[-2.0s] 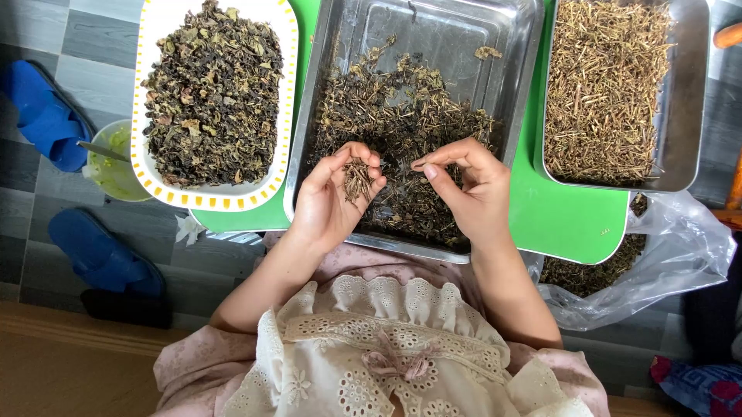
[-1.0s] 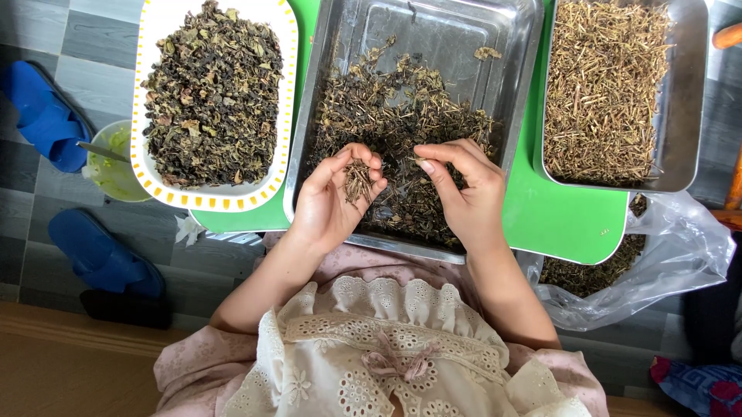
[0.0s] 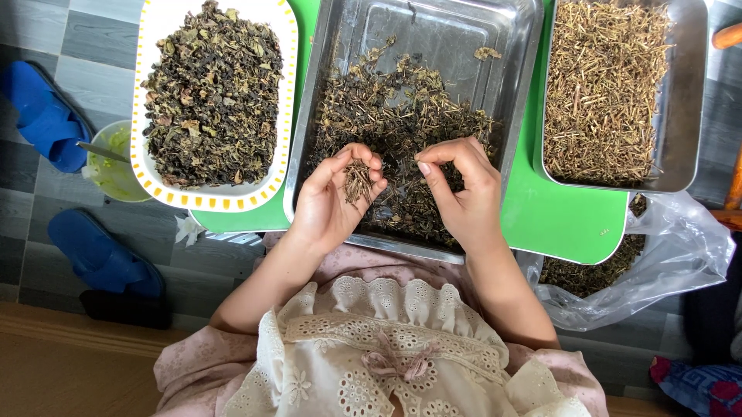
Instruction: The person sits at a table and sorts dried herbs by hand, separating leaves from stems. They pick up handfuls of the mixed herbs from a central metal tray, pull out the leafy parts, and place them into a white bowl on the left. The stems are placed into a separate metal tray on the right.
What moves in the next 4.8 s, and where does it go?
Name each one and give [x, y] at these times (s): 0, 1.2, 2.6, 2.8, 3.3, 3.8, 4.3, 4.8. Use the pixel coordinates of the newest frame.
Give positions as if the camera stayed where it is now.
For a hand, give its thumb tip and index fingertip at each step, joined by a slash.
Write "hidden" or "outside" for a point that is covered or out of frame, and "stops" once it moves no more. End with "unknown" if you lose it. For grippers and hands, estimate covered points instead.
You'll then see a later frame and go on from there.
right hand: [422, 158]/[421, 160] [423, 163]/[418, 164] [417, 168]/[417, 170] [410, 173]/[408, 174] [409, 179]/[406, 181] [408, 177]/[405, 179] [409, 182]/[406, 184] [408, 176]/[398, 177]

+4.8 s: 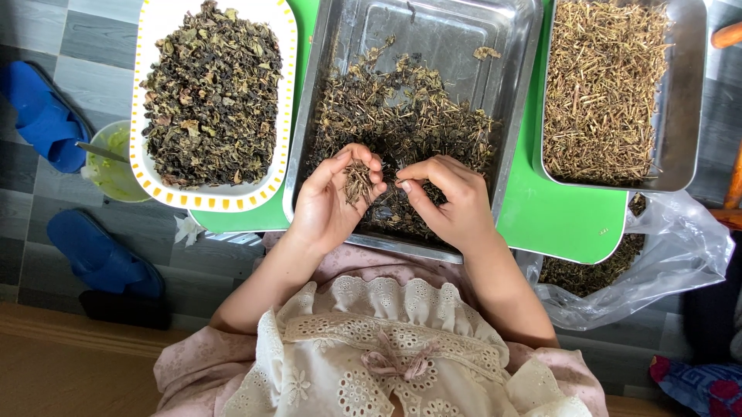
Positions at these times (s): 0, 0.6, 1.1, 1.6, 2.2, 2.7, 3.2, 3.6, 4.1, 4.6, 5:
small bunch of dried stems: [357, 182] [358, 182] [357, 182] [359, 182] [358, 183] [362, 185] [374, 205] [351, 183] [364, 80] hidden hidden
left hand: [346, 155]/[365, 157] [345, 155]/[365, 158] [345, 154]/[364, 159] [345, 155]/[365, 158] [344, 156]/[364, 159] [354, 157]/[376, 157] [371, 174]/[399, 172] [341, 153]/[362, 143] [355, 33]/[392, 25] outside [471, 157]/[495, 75]
right hand: [407, 176]/[398, 177] [402, 177]/[395, 175] [403, 179]/[396, 179] [399, 181]/[397, 179] [401, 180]/[397, 164] [402, 180]/[403, 168] [382, 192]/[378, 178] [440, 182]/[435, 168] [549, 197]/[540, 195] [672, 226]/[656, 217] [575, 199]/[563, 196]

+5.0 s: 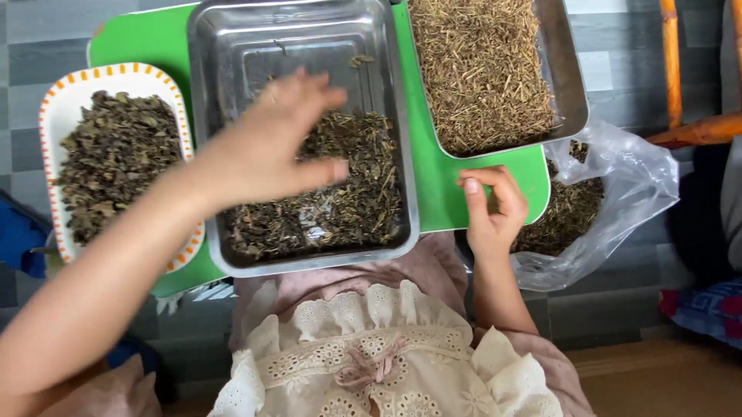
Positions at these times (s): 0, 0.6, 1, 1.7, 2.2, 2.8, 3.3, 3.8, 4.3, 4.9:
handful of mixed dried leaves and stems: hidden [333, 129] [286, 140] [289, 187] [296, 192] [296, 194] [290, 189] [285, 188] [298, 193] [301, 192]
left hand: [346, 171]/[347, 93] [325, 173]/[345, 138] [297, 148]/[318, 120] [260, 185]/[294, 163] [270, 191]/[290, 179] [270, 191]/[296, 173] [264, 187]/[289, 172] [258, 184]/[286, 164] [268, 186]/[301, 174] [269, 183]/[303, 175]
right hand: [470, 177]/[462, 177] [431, 194]/[419, 193] [412, 202]/[403, 202] [324, 204]/[317, 195] [308, 193]/[304, 187] [360, 162]/[354, 168] [356, 178]/[334, 143] [339, 197]/[326, 191] [306, 205]/[305, 205] [314, 209]/[310, 209]

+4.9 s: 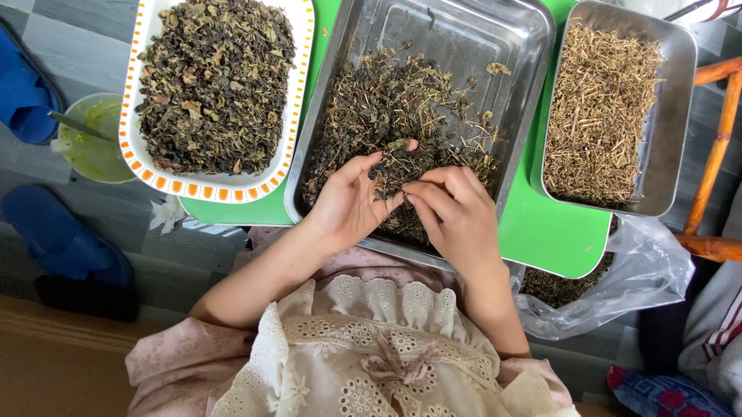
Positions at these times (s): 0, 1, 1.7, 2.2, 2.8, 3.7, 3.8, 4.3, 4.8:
left hand: [381, 149]/[395, 150] [373, 146]/[413, 139] [374, 155]/[411, 143] [375, 153]/[413, 146] [366, 144]/[404, 134] [377, 154]/[410, 146] stops
right hand: [411, 192]/[408, 191] [471, 182]/[450, 202] [400, 186]/[400, 188] [433, 180]/[431, 178] [423, 198]/[427, 193] [407, 189]/[403, 186] [410, 188]/[404, 189] [510, 186]/[514, 184] [463, 165]/[451, 175]

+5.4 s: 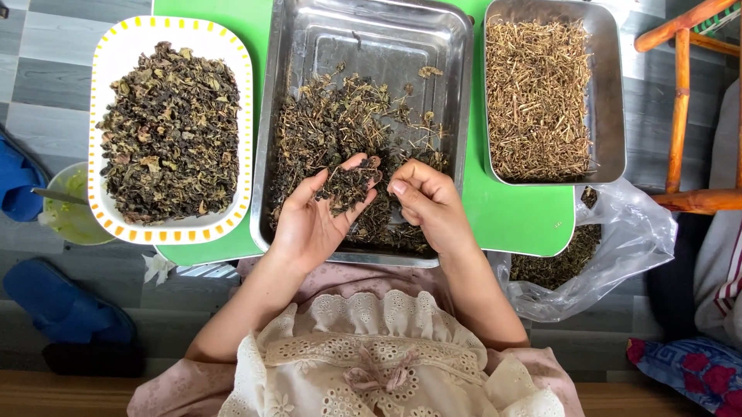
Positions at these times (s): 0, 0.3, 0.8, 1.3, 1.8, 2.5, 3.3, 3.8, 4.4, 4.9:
left hand: [327, 170]/[359, 160] [325, 170]/[360, 157] [332, 172]/[365, 162] [336, 176]/[369, 163] [336, 174]/[370, 162] [335, 171]/[372, 161] [333, 171]/[369, 159] [334, 169]/[366, 155] [339, 179]/[371, 166] [336, 177]/[369, 165]
right hand: [394, 183]/[390, 187] [397, 180]/[397, 173] [367, 205]/[366, 188] [370, 199]/[369, 198] [384, 190]/[386, 189] [444, 168]/[439, 170] [438, 160]/[442, 185] [387, 195]/[387, 187] [381, 190]/[378, 186] [377, 188]/[374, 187]

